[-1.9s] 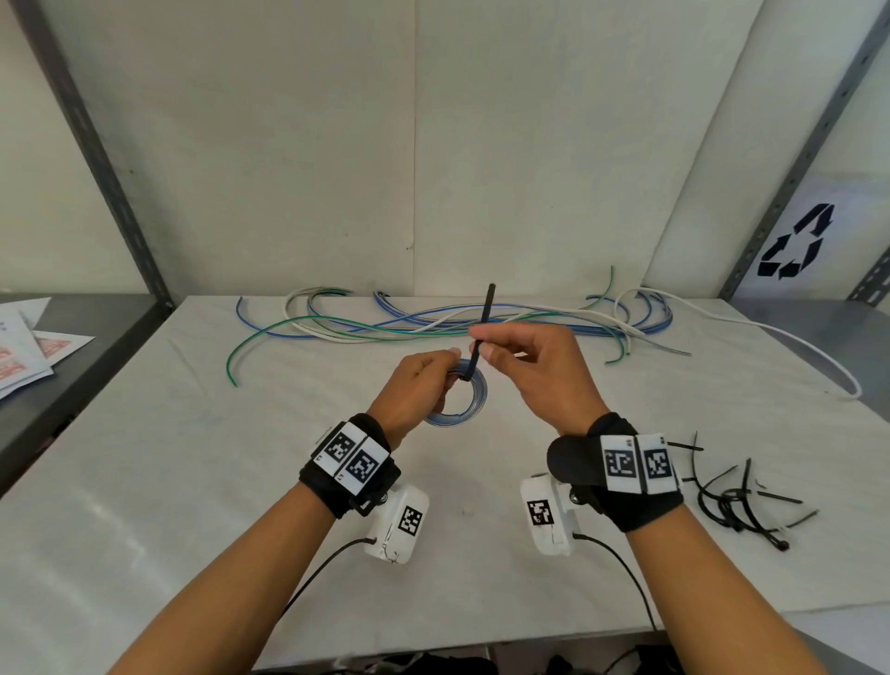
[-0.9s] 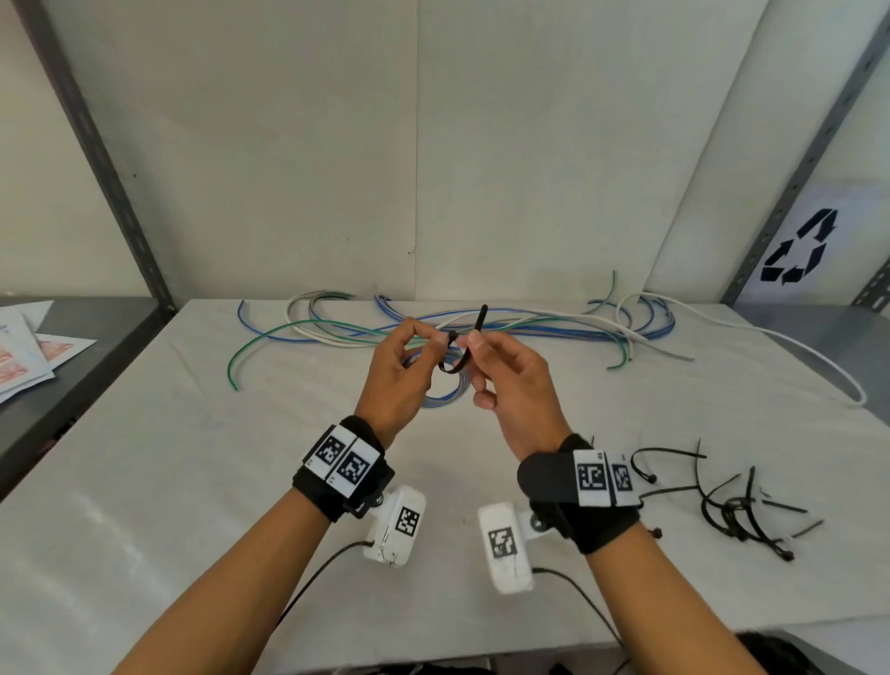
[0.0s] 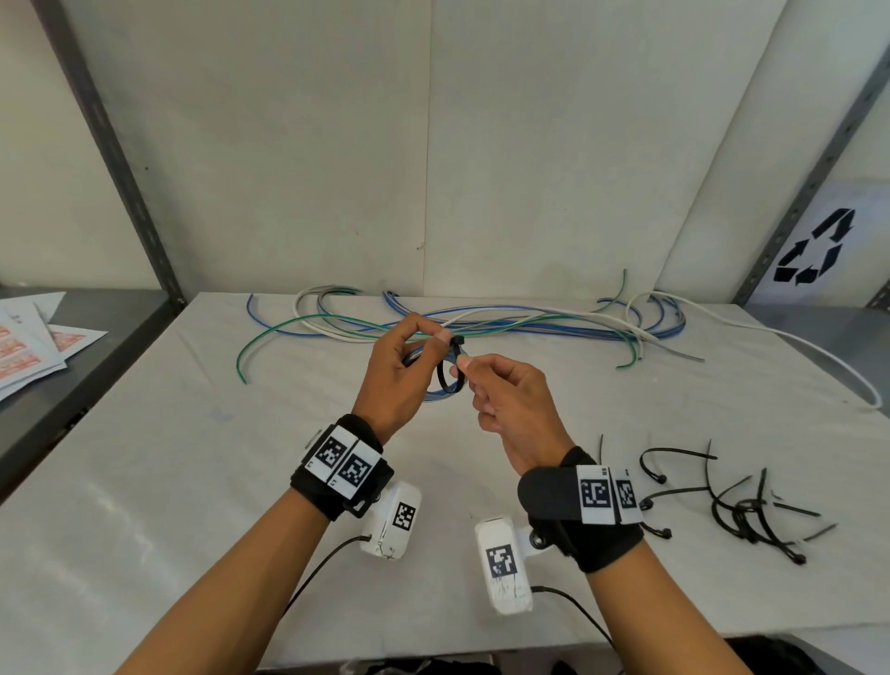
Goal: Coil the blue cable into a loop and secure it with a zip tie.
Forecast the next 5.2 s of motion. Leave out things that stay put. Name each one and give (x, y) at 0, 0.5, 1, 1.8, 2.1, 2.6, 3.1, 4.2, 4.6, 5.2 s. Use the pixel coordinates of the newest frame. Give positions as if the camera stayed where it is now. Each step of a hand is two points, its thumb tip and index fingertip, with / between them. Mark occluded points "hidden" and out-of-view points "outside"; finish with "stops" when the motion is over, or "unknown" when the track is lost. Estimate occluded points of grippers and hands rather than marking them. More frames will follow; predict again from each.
coiled blue cable: (437, 374) (440, 383) (440, 383) (456, 419) (452, 414) (444, 409) (442, 410) (431, 416) (434, 411) (433, 386)
black zip tie: (452, 363) (465, 370) (461, 369) (476, 383) (456, 375) (439, 370) (435, 366) (430, 375) (427, 372) (428, 355)
left hand: (441, 331)/(442, 344) (457, 349)/(461, 351) (455, 348)/(458, 354) (466, 373)/(454, 390) (449, 364)/(433, 378) (442, 357)/(425, 369) (442, 351)/(413, 360) (441, 347)/(431, 368) (439, 342)/(439, 373) (423, 326)/(402, 357)
right hand: (465, 361)/(451, 373) (477, 365)/(466, 378) (483, 348)/(470, 362) (497, 339)/(489, 355) (481, 350)/(469, 341) (466, 375)/(446, 362) (450, 357)/(447, 363) (445, 366)/(454, 382) (446, 357)/(447, 375) (462, 339)/(464, 352)

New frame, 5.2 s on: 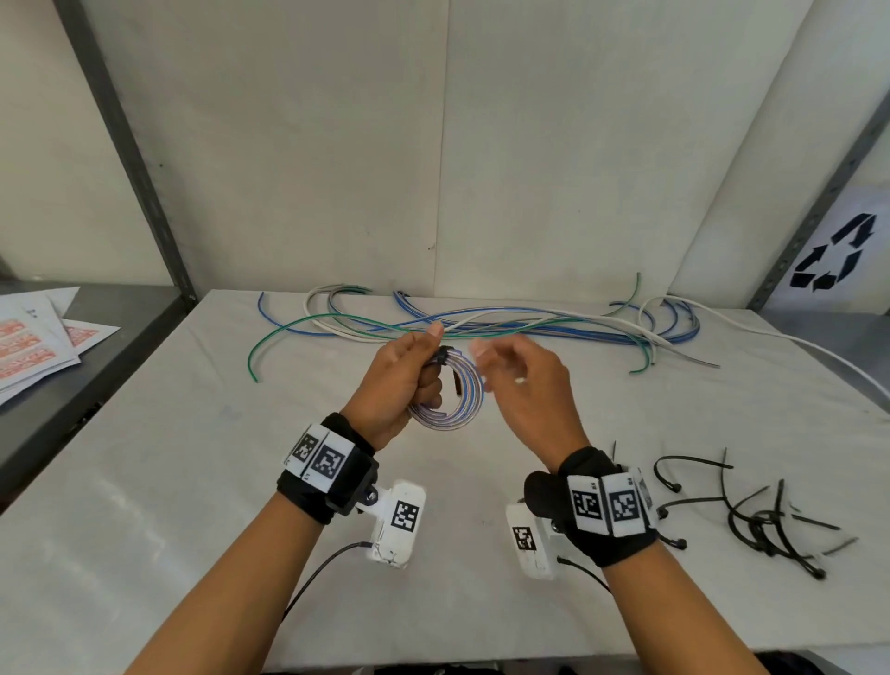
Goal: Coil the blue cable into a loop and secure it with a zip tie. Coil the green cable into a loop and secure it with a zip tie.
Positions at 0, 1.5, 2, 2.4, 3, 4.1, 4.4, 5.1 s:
coiled blue cable: (448, 390) (357, 342) (291, 366) (220, 407) (202, 444) stops
black zip tie: (444, 358) (360, 318) (292, 339) (224, 381) (211, 416) stops
green cable: (406, 330) (406, 330) (406, 330) (406, 330) (406, 330) (406, 330) (409, 250) (464, 210)
left hand: (438, 329)/(418, 359) (363, 334)/(368, 326) (273, 368)/(285, 355) (202, 408)/(206, 403) (172, 439)/(179, 432) (397, 349)/(387, 314) (417, 294)/(417, 287) (350, 222)/(362, 257)
right hand: (479, 342)/(479, 356) (373, 339)/(357, 351) (310, 361)/(314, 364) (248, 393)/(254, 397) (220, 439)/(246, 425) (455, 337)/(451, 339) (461, 300)/(456, 296) (509, 263)/(501, 297)

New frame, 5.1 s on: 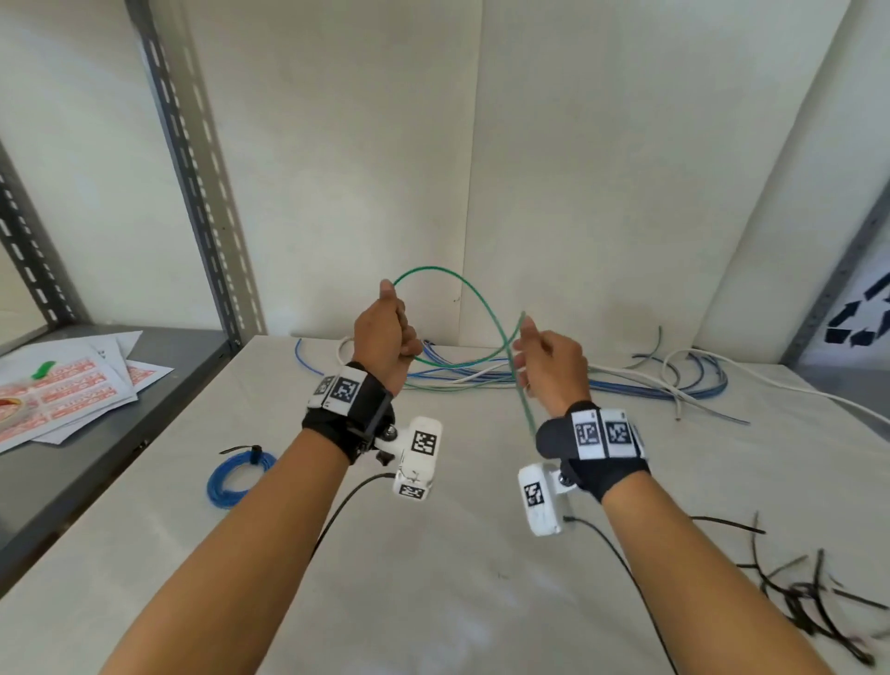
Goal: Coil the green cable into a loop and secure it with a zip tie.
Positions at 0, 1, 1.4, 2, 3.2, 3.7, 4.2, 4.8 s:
green cable: (459, 313) (484, 364) (488, 380) (475, 413) (450, 407) (450, 404) (456, 394) (447, 387)
left hand: (382, 283)/(391, 314) (420, 355)/(440, 340) (450, 361)/(460, 357) (461, 408)/(468, 398) (451, 357)/(436, 397) (452, 352)/(429, 387) (437, 358)/(442, 384) (426, 348)/(422, 379)
right hand: (526, 319)/(519, 351) (494, 386)/(500, 370) (505, 386)/(489, 375) (481, 394)/(481, 376) (463, 381)/(465, 381) (490, 371)/(493, 373) (474, 395)/(478, 386) (485, 390)/(481, 380)

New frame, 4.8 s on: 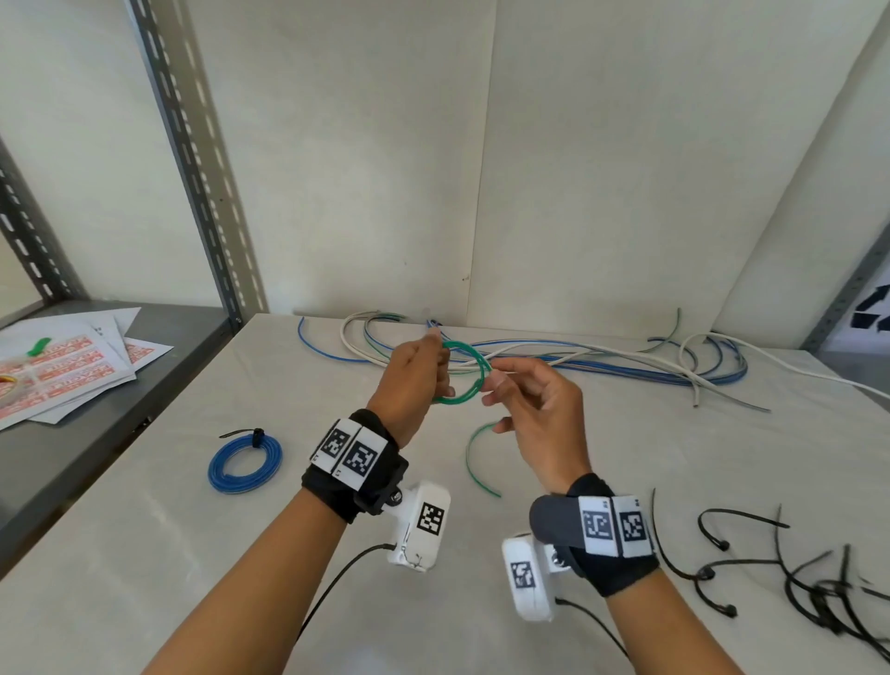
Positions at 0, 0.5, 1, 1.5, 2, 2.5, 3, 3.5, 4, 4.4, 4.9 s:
green cable: (459, 372) (466, 371) (481, 395) (481, 395) (486, 405) (489, 378) (487, 407) (471, 377) (477, 397) (479, 387) (462, 349)
left hand: (437, 330)/(434, 364) (440, 329)/(460, 362) (469, 347)/(461, 381) (483, 349)/(477, 380) (485, 385)/(483, 386) (477, 359)/(479, 362) (484, 350)/(474, 400) (463, 330)/(451, 373) (463, 352)/(472, 393) (456, 347)/(454, 370) (429, 325)/(432, 343)
right hand: (501, 376)/(496, 365) (490, 371)/(493, 356) (493, 371)/(501, 360) (495, 380)/(496, 370) (509, 383)/(512, 377) (515, 378)/(518, 369) (495, 381)/(485, 375) (509, 365)/(507, 364) (496, 379)/(494, 370) (497, 361)/(486, 351) (488, 369)/(497, 352)

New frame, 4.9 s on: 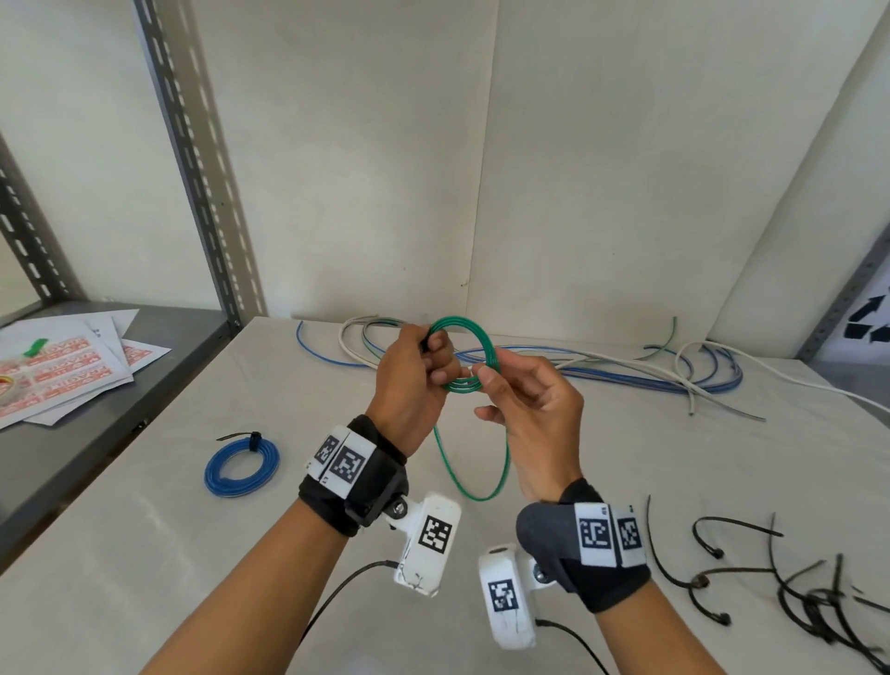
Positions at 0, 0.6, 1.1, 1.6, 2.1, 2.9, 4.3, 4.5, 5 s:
green cable: (460, 355) (479, 395) (468, 374) (489, 402) (475, 378) (483, 418) (500, 417) (502, 429) (479, 347)
left hand: (428, 331)/(431, 349) (462, 348)/(463, 388) (439, 328)/(460, 360) (488, 382)/(494, 386) (469, 354)/(477, 362) (479, 397)/(484, 389) (488, 398)/(492, 395) (491, 409)/(492, 415) (452, 337)/(462, 344)
right hand: (486, 375)/(494, 358) (505, 374)/(492, 358) (499, 372)/(503, 364) (509, 378)/(506, 372) (515, 364)/(509, 362) (494, 393)/(494, 386) (512, 386)/(524, 391) (507, 392)/(521, 395) (523, 367)/(527, 368)

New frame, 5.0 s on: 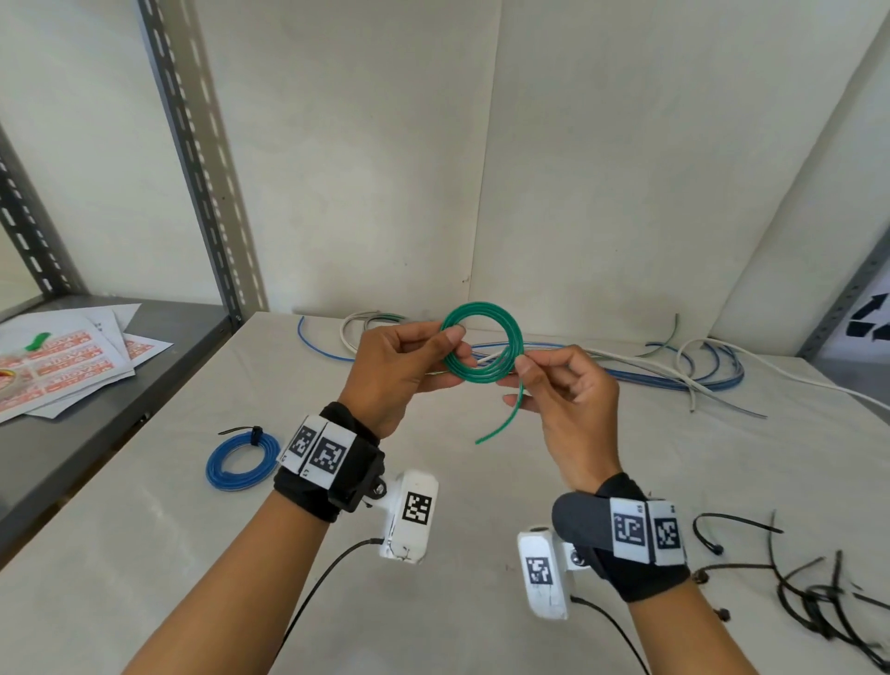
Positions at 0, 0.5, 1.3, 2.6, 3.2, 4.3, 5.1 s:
green cable: (481, 342) (487, 351) (484, 393) (485, 396) (489, 379) (489, 406) (493, 397)
left hand: (454, 332)/(464, 339) (472, 348)/(475, 345) (473, 375)/(473, 374) (478, 381)/(479, 382) (477, 362)/(479, 363) (484, 355)/(485, 389) (484, 376)/(500, 373)
right hand: (525, 362)/(529, 364) (513, 358)/(526, 350) (518, 367)/(518, 364) (515, 375)/(512, 365) (516, 368)/(524, 358) (500, 391)/(509, 375) (517, 385)/(517, 362)

